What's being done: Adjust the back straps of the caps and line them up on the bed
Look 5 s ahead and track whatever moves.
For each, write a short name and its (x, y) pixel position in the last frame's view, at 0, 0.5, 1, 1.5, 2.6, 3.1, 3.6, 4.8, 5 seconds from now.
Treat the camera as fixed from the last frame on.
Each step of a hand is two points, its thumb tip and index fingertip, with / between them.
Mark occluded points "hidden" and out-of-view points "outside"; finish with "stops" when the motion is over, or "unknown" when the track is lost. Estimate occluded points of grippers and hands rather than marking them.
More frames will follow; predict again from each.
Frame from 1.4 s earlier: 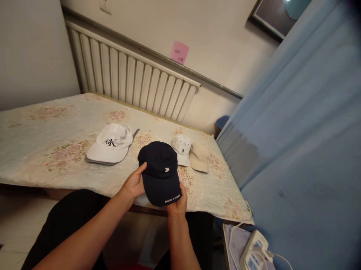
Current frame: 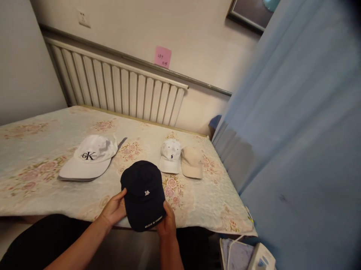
navy baseball cap: (143, 194) (141, 195) (141, 197) (141, 196) (140, 197) (140, 198) (140, 197) (134, 213) (131, 220)
left hand: (130, 191)/(136, 185) (127, 195)/(133, 189) (127, 195)/(134, 191) (128, 195)/(135, 190) (128, 195)/(137, 191) (128, 195)/(137, 191) (128, 195)/(138, 192) (126, 200)/(131, 202) (126, 204)/(130, 206)
right hand: (165, 200)/(160, 195) (163, 200)/(158, 195) (162, 201)/(158, 196) (161, 202)/(157, 198) (159, 204)/(155, 198) (159, 204)/(155, 199) (159, 205)/(155, 199) (154, 211)/(150, 204) (152, 214)/(150, 203)

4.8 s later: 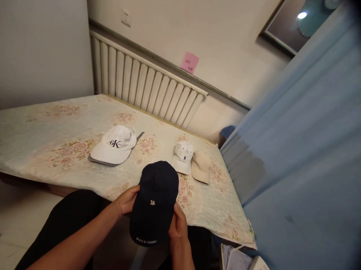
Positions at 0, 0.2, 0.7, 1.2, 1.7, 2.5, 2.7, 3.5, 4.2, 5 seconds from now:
navy baseball cap: (155, 201) (154, 207) (159, 208) (159, 209) (160, 204) (159, 187) (159, 184) (160, 192) (156, 197) (156, 201)
left hand: (147, 189)/(152, 191) (148, 193)/(151, 195) (146, 194)/(153, 185) (151, 194)/(158, 184) (150, 194)/(159, 194) (157, 184)/(162, 191) (161, 186)/(159, 192) (165, 197)/(168, 185) (161, 186)/(160, 186) (159, 188)/(161, 188)
right hand: (174, 203)/(170, 197) (175, 205)/(171, 195) (182, 201)/(175, 196) (180, 207)/(176, 198) (177, 205)/(170, 199) (160, 213)/(156, 199) (157, 213)/(154, 197) (164, 205)/(164, 189) (161, 194)/(164, 179) (172, 187)/(175, 175)

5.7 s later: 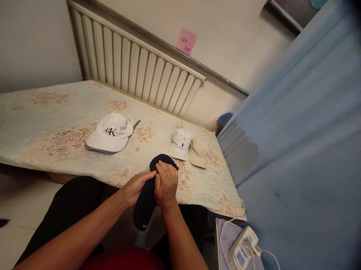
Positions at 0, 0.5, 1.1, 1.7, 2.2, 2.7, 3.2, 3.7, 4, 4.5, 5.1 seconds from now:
navy baseball cap: (152, 185) (153, 185) (154, 183) (153, 182) (151, 184) (153, 176) (151, 176) (152, 177) (150, 175) stops
left hand: (158, 174)/(159, 174) (158, 175)/(160, 175) (156, 174)/(159, 173) (152, 170)/(159, 170) (154, 182)/(160, 165) (150, 180)/(151, 172) (149, 164)/(159, 163) (154, 169)/(161, 165) (150, 163)/(159, 161) (153, 168)/(159, 160) (154, 170)/(160, 158)
right hand: (158, 175)/(156, 164) (167, 171)/(163, 163) (172, 171)/(171, 161) (173, 172)/(174, 164) (154, 176)/(154, 165) (150, 179)/(150, 166) (150, 180)/(150, 167) (165, 174)/(168, 161) (153, 177)/(156, 162) (159, 177)/(163, 162) (163, 175)/(167, 161)

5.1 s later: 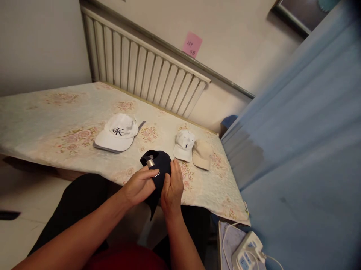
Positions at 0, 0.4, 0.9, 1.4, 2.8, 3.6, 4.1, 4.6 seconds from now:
navy baseball cap: (158, 173) (159, 169) (160, 168) (170, 141) (162, 156) (164, 162) (167, 165) (167, 169)
left hand: (160, 169)/(165, 158) (158, 156)/(163, 152) (164, 158)/(168, 149) (171, 140)/(175, 127) (158, 153)/(160, 156) (156, 155)/(163, 161) (166, 160)/(163, 160) (168, 161)/(173, 161)
right hand: (168, 175)/(172, 161) (165, 172)/(170, 157) (165, 166)/(172, 151) (174, 151)/(183, 137) (162, 170)/(171, 154) (161, 177)/(165, 161) (165, 180)/(172, 164) (174, 178)/(181, 164)

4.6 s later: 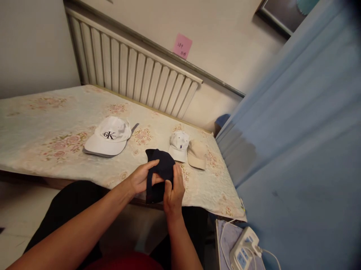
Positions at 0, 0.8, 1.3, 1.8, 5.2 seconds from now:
navy baseball cap: (160, 171) (155, 170) (154, 177) (154, 183) (136, 192)
left hand: (161, 163)/(167, 163) (163, 184)/(168, 166) (161, 195)/(170, 172) (159, 164)/(166, 168) unknown
right hand: (168, 179)/(175, 165) (160, 175)/(162, 162) (165, 175)/(167, 164) (155, 183)/(156, 171) (160, 210)/(154, 205)

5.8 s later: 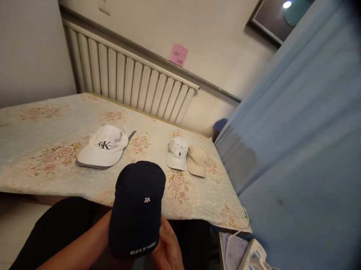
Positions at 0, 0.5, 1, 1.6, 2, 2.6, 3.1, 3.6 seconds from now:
navy baseball cap: (138, 205) (150, 159) (156, 138) (157, 140) (156, 143) (156, 145) stops
right hand: (161, 227)/(156, 209) (161, 174)/(162, 165) (161, 149)/(163, 145) (161, 151)/(163, 146) (161, 154)/(163, 150) (161, 157)/(164, 155) (161, 157)/(163, 157) (160, 161)/(162, 158)

